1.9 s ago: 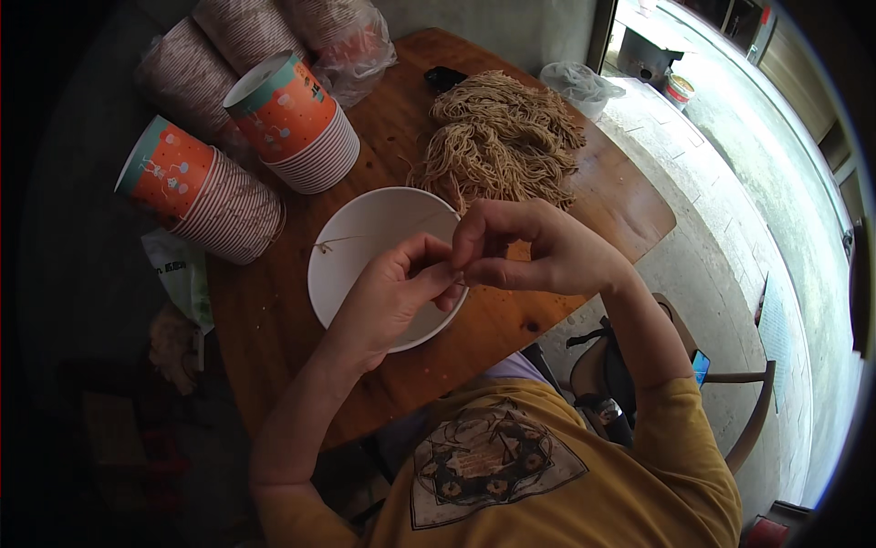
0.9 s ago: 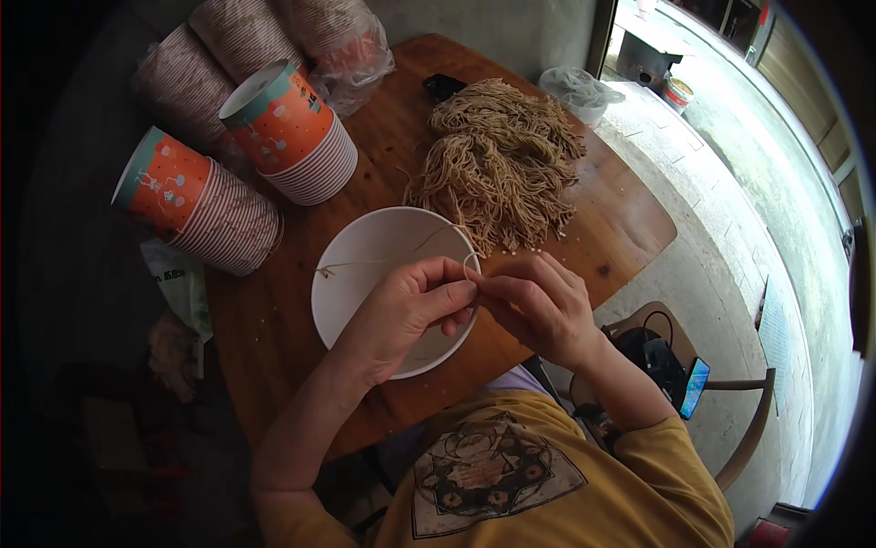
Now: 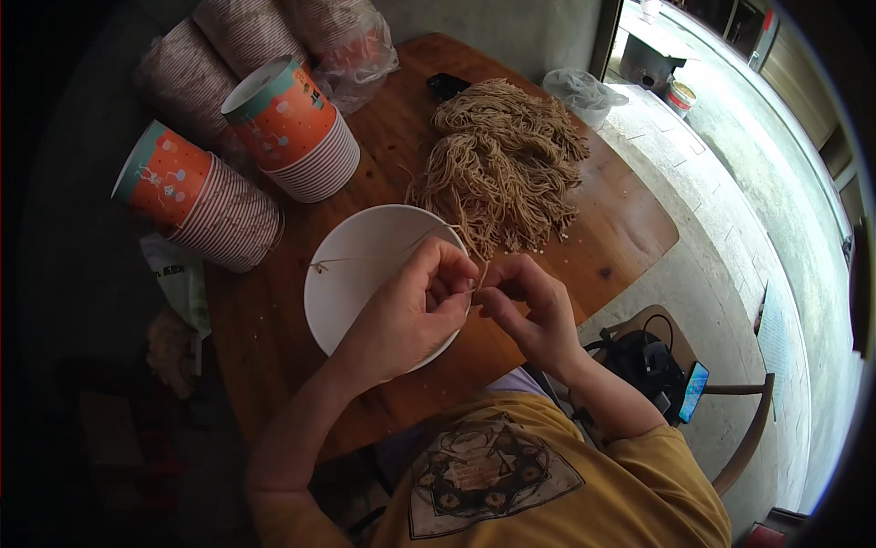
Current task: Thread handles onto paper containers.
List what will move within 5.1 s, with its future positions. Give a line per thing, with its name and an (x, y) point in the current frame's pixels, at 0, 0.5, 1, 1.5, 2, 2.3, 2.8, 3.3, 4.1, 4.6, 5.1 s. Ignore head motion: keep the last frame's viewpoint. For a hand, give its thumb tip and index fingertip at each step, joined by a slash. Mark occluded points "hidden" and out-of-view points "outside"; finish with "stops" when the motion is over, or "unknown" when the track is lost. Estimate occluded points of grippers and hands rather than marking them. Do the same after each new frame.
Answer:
tan twine handle: (468, 256) (469, 259) (466, 261) (470, 263) (472, 267) (472, 268) (463, 272) (460, 298) (453, 291) (457, 295) (464, 290)
left hand: (469, 295)/(470, 277) (474, 305)/(465, 286) (463, 286)/(462, 282) (454, 287)/(455, 281) (450, 284)/(456, 282) (451, 290)/(453, 284) (455, 304)/(458, 286) (461, 310)/(463, 285) (444, 318)/(446, 293) (457, 313)/(452, 301) (456, 310)/(452, 300)
right hand: (483, 296)/(487, 284) (483, 292)/(487, 284) (468, 307)/(477, 298) (463, 321)/(474, 307) (471, 322)/(467, 306) (478, 327)/(467, 309) (474, 310)/(484, 293) (476, 320)/(485, 304) (468, 316)/(474, 302) (472, 318)/(478, 301) (478, 316)/(481, 301)

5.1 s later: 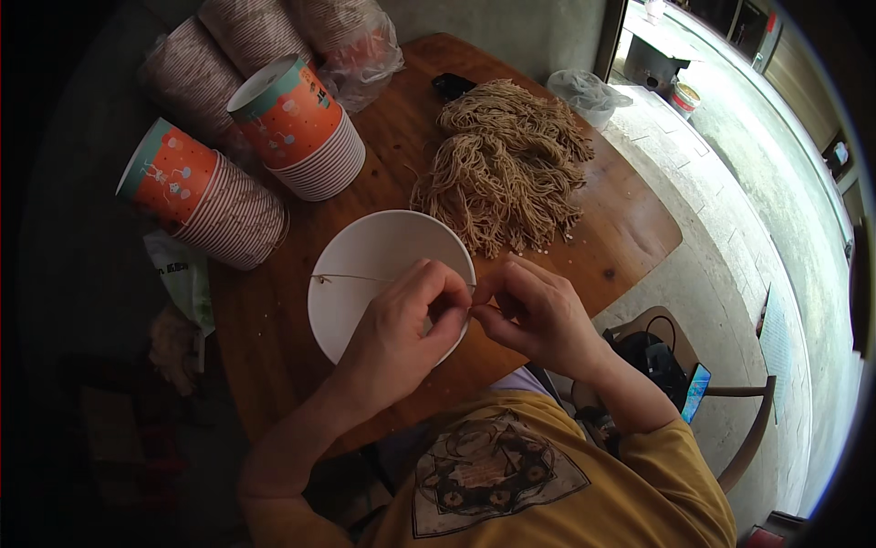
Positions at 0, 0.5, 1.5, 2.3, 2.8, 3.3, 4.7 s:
paper bucket with white interior: (389, 292) (388, 294) (374, 284) (375, 283) (375, 280) (380, 291) (378, 282)
tan twine handle: (468, 289) (466, 291) (450, 289) (450, 275) (448, 275) (456, 266) (449, 261)
left hand: (461, 310)/(457, 300) (459, 311)/(456, 299) (440, 312)/(446, 279) (444, 304)/(442, 288) (440, 294)/(447, 255) (449, 284)/(446, 234) (448, 272)/(441, 243)
right hand: (482, 315)/(485, 301) (477, 319)/(483, 300) (463, 312)/(469, 296) (457, 313)/(466, 300) (457, 301)/(465, 289) (474, 302)/(468, 280) (475, 295)/(469, 277)

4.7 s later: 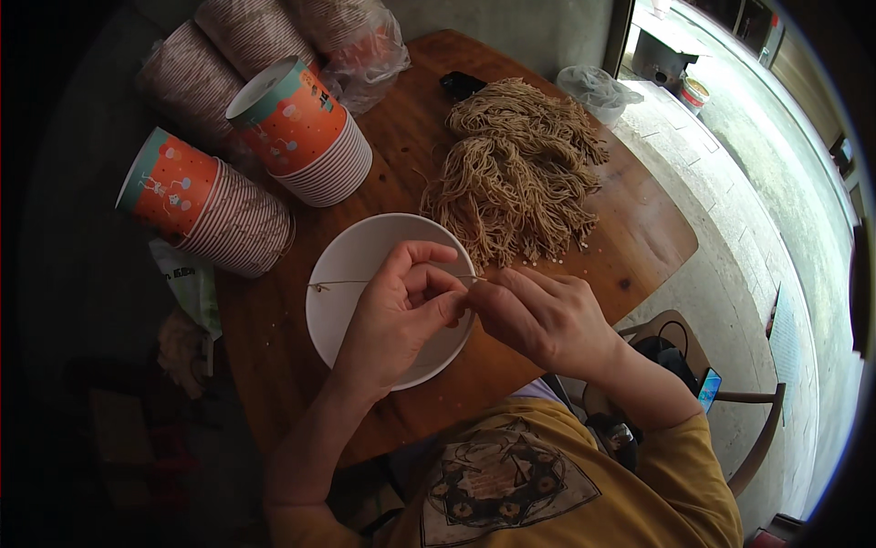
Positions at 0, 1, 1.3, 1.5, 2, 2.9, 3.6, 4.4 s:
tan twine handle: (463, 278) (471, 284) (473, 285) (472, 281) (476, 290) stops
left hand: (462, 290)/(454, 258) (469, 298)/(465, 264) (469, 297)/(467, 267) (471, 297)/(470, 266) (470, 297)/(471, 271) (472, 309)/(470, 296) (471, 308)/(463, 304) (461, 316)/(457, 304)
right hand: (490, 312)/(483, 295) (490, 322)/(485, 311) (489, 333)/(495, 316) (490, 323)/(495, 307) (500, 304)/(492, 300) (491, 307)/(489, 304) stops

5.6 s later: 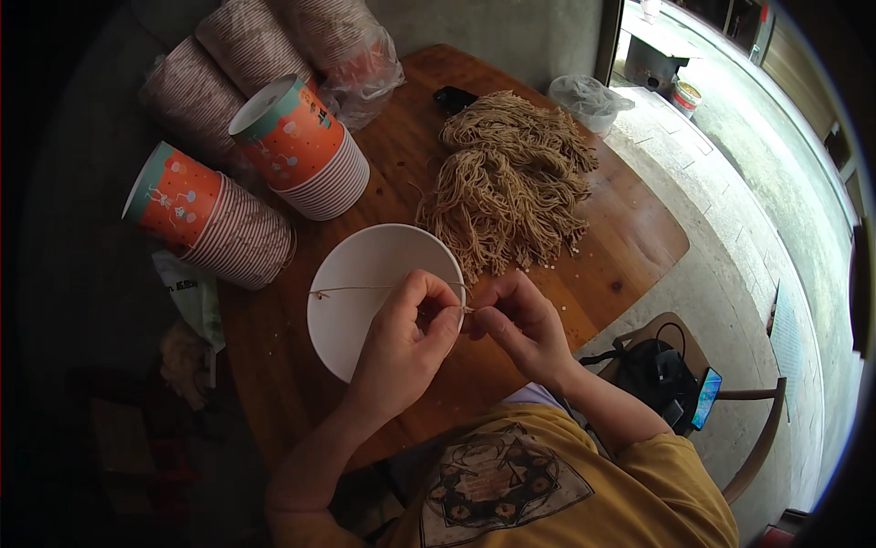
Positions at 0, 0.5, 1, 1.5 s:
tan twine handle: (460, 293) (458, 291) (461, 295) (395, 286)
left hand: (456, 310)/(451, 307) (453, 304)/(449, 302) (453, 298)/(451, 299) (464, 351)/(443, 326)
right hand: (481, 313)/(482, 307) (478, 319)/(481, 312) (472, 317)/(474, 294) (488, 316)/(484, 289)

